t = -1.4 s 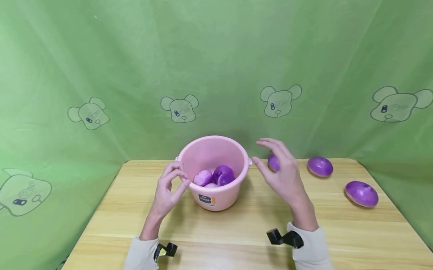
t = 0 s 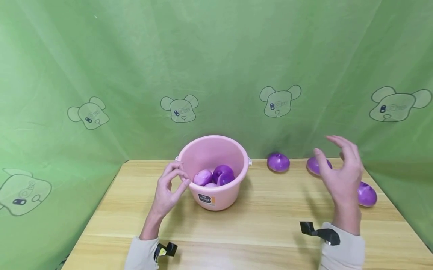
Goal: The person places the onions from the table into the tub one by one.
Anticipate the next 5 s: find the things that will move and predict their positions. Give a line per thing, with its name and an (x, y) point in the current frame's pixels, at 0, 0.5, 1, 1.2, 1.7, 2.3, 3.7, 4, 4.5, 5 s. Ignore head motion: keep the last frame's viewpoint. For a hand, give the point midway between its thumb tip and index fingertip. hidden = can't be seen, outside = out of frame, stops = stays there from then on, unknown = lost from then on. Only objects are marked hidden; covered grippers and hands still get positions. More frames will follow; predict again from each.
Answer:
purple onion: (364, 194) (364, 194) (364, 194) (364, 194) (364, 194) (364, 194) (360, 190) stops
right hand: (331, 144) (356, 147) (367, 152) (371, 153) (372, 156) (368, 164) (364, 178) stops

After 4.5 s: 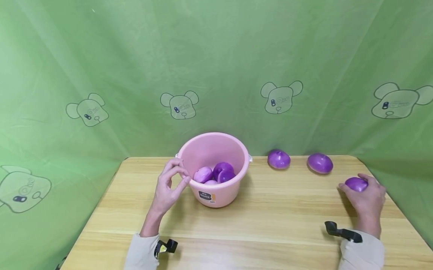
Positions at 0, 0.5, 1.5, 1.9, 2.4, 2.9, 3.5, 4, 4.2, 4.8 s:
purple onion: (357, 187) (360, 185) (363, 178) (366, 173) (371, 169) (369, 166) (365, 163) (358, 160) (354, 159) (344, 157)
right hand: (361, 179) (363, 178) (366, 170) (368, 166) (372, 161) (370, 158) (365, 155) (359, 152) (356, 151) (346, 149)

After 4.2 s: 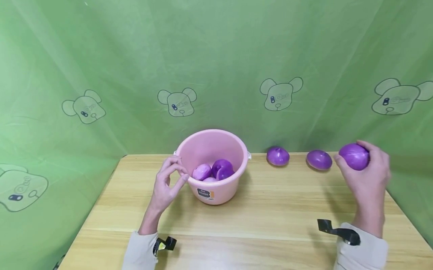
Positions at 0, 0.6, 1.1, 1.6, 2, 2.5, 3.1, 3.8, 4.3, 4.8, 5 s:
purple onion: (354, 157) (343, 154) (335, 153) (330, 151) (320, 151) (310, 150) (303, 149) (291, 149) (282, 150) (273, 150) (268, 150)
right hand: (355, 148) (346, 146) (339, 146) (333, 144) (323, 143) (312, 143) (304, 143) (293, 144) (282, 146) (273, 147) (270, 148)

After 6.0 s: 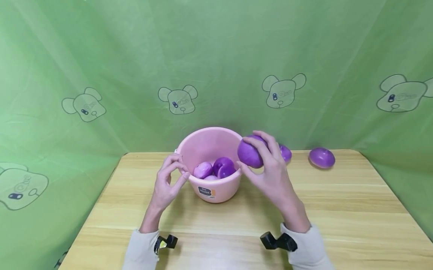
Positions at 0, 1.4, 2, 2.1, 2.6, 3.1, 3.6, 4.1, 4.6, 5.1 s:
purple onion: (252, 151) (235, 156) (228, 157) (225, 157) (221, 160) (202, 171) stops
right hand: (251, 152) (235, 157) (229, 157) (227, 157) (223, 159) (227, 158) (249, 146) (275, 137) (280, 137) (284, 141)

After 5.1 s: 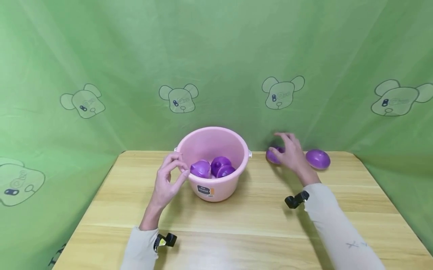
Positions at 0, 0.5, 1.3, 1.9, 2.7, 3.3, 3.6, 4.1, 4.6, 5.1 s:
purple onion: (275, 155) (276, 154) (275, 155) (277, 153) (280, 152) (281, 149) (284, 148) (285, 147) (287, 147) (291, 144)
right hand: (282, 142) (281, 149) (279, 153) (282, 150) (284, 148) (285, 147) (287, 145) (288, 144) (289, 144) (293, 141)

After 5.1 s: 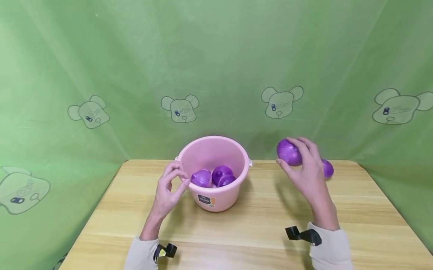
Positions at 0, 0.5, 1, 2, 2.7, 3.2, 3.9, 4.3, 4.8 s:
purple onion: (290, 152) (288, 151) (282, 151) (263, 155) (252, 157) (218, 163) stops
right hand: (292, 149) (291, 149) (285, 150) (266, 154) (256, 158) (250, 160) (260, 157) (278, 151) (294, 147)

